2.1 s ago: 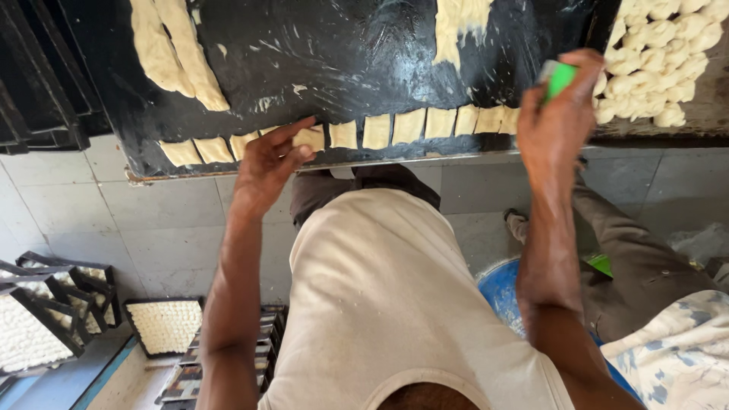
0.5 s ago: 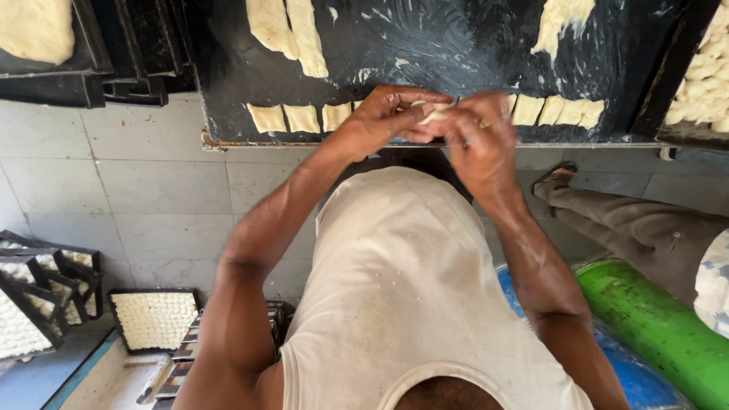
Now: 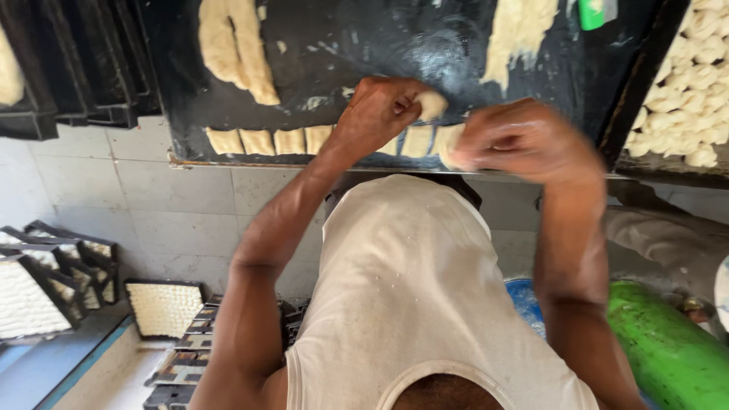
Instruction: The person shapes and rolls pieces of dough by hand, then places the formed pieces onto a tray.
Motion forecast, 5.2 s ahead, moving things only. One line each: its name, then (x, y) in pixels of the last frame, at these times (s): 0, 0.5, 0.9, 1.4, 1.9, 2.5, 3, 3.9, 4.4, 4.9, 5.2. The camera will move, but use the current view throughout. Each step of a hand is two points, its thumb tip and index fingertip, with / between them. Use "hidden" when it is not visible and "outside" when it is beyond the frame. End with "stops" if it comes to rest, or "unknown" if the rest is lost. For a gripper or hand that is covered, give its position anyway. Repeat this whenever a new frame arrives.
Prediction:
small dough piece: (433, 107) (544, 67) hidden hidden hidden hidden hidden hidden hidden hidden hidden
small dough piece: hidden hidden hidden hidden (459, 87) (371, 116) (491, 110) hidden hidden hidden hidden
small dough piece: (533, 138) (533, 138) (533, 138) (533, 138) (533, 138) (533, 138) (533, 138) (533, 138) (485, 122) (389, 16) (386, 46)
left hand: (424, 104)/(431, 85) (541, 56)/(549, 51) (618, 13)/outside (473, 115)/(484, 97) (437, 84)/(452, 82) (378, 128)/(385, 105) (480, 126)/(491, 100) (504, 22)/(515, 13) (451, 135)/(469, 119) (382, 6)/(368, 16) (387, 43)/(381, 40)
right hand: (464, 140)/(461, 122) (546, 96)/(557, 77) unknown

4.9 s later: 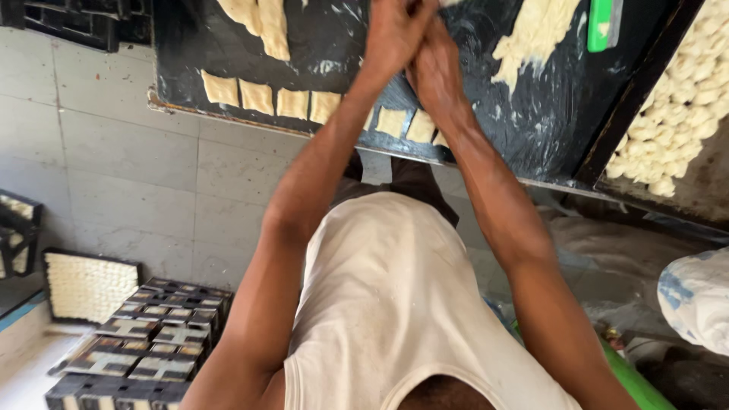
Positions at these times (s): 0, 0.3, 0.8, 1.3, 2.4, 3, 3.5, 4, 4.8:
small dough piece: (447, 2) (441, 31) (437, 113) (501, 115) hidden hidden hidden hidden hidden
small dough piece: (442, 138) (442, 138) (442, 138) hidden (460, 128) (443, 108) (436, 129) (453, 129) (558, 112)
left hand: outside/(418, 2) (431, 31)/(424, 28) (434, 121)/(447, 93) (506, 125)/(524, 100) (471, 136)/(486, 123) (445, 110)/(445, 91) (426, 145)/(442, 111) (436, 144)/(450, 128) (574, 100)/(586, 91)
right hand: (409, 42)/(403, 21) (474, 93)/(466, 82) (444, 124)/(445, 106) (521, 118)/(528, 100) unknown

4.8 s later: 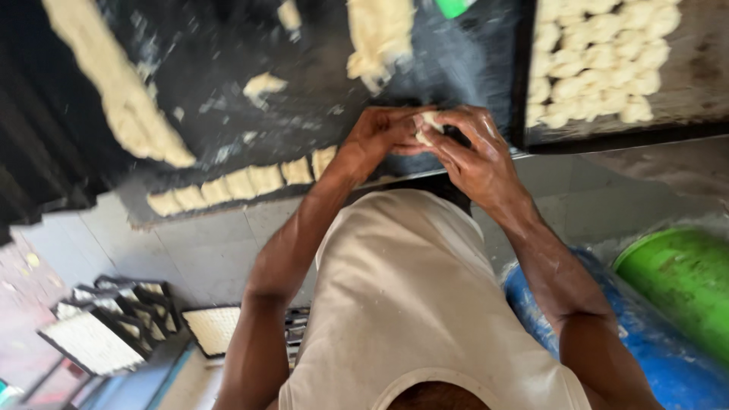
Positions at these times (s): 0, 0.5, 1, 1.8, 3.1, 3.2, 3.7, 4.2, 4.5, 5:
small dough piece: hidden hidden (316, 150) (226, 190) (310, 161) (351, 149) (524, 53) hidden hidden hidden
small dough piece: (296, 171) (296, 171) (296, 171) (296, 171) (296, 171) (296, 171) (296, 171) (296, 171) (288, 166) (305, 157)
left hand: (418, 121)/(432, 104) (359, 87)/(373, 69) (310, 167)/(315, 151) (224, 192)/(227, 172) (327, 157)/(325, 138) (352, 149)/(354, 127) (461, 100)/(489, 66) (289, 156)/(290, 143) (270, 162)/(276, 150) (292, 180)/(295, 156)

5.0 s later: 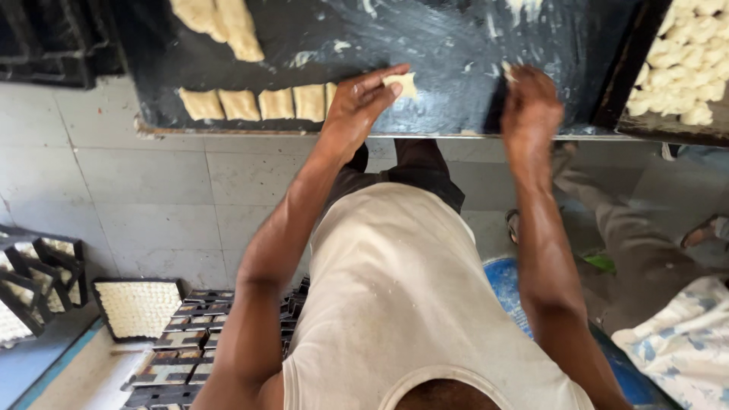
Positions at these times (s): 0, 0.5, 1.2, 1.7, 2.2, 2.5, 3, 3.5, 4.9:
small dough piece: (400, 84) (421, 117) (496, 102) outside hidden hidden hidden hidden hidden
small dough piece: (333, 98) (333, 98) (333, 98) (333, 98) (349, 100) (342, 94) (383, 99) (376, 111) (689, 49)
left hand: (402, 97)/(407, 74) (420, 123)/(431, 98) (504, 102)/(517, 83) (583, 50)/(628, 29) (367, 115)/(376, 98) (333, 86)/(338, 76) (381, 105)/(383, 87) (370, 113)/(385, 92) (584, 55)/(621, 30)
right hand: (516, 79)/(512, 64) (425, 123)/(425, 102) (514, 116)/(525, 96) outside outside (494, 13)/outside (438, 127)/(438, 116) (371, 136)/(367, 116) (705, 50)/(706, 42)

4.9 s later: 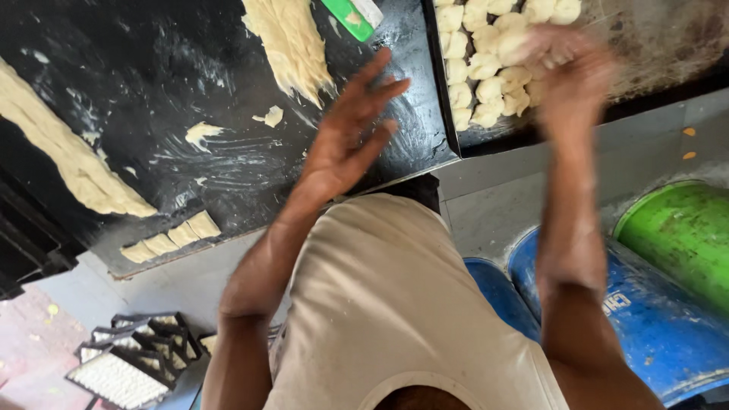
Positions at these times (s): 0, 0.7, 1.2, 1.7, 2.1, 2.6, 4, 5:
small dough piece: (204, 225) (199, 223) (173, 218) (214, 239) (227, 242) (277, 232) hidden hidden
small dough piece: (182, 235) (182, 235) (182, 235) (182, 235) (182, 235) (182, 235) (160, 245) (271, 216)
left hand: (379, 132)/(393, 103) (199, 245)/(200, 228) (150, 241)/(151, 218) (197, 276)/(170, 237) (219, 261)/(216, 246) (251, 204)/(253, 190) (159, 250)/(159, 244) (253, 254)/(233, 211)
right hand: (530, 44)/(524, 38) (342, 96)/(329, 84) (162, 171)/(150, 168) (206, 251)/(189, 242) (221, 254)/(214, 253) (284, 284)/(262, 293) (334, 109)/(326, 99) (245, 238)/(231, 221)

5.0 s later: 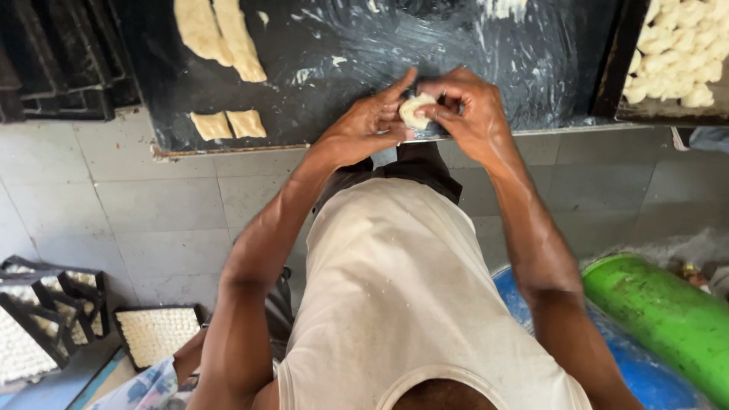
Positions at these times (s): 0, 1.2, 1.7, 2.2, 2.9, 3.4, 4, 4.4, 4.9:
small dough piece: (417, 110) (563, 83) hidden hidden hidden hidden hidden hidden hidden
small dough piece: (246, 123) (246, 123) (228, 112) (210, 101) (199, 131) (383, 113) (506, 72) (559, 73) outside
left hand: (405, 133)/(411, 78) (562, 84)/(600, 59) outside (209, 124)/(205, 103) (179, 133)/(181, 111) (371, 112)/(383, 85) (506, 94)/(523, 73) (569, 76)/(582, 65) (612, 11)/outside
right hand: (415, 110)/(416, 84) (599, 81)/(608, 70) (709, 67)/(712, 58) outside (229, 77)/(219, 65) (390, 117)/(389, 82) (525, 94)/(557, 62) (584, 104)/(608, 67) outside

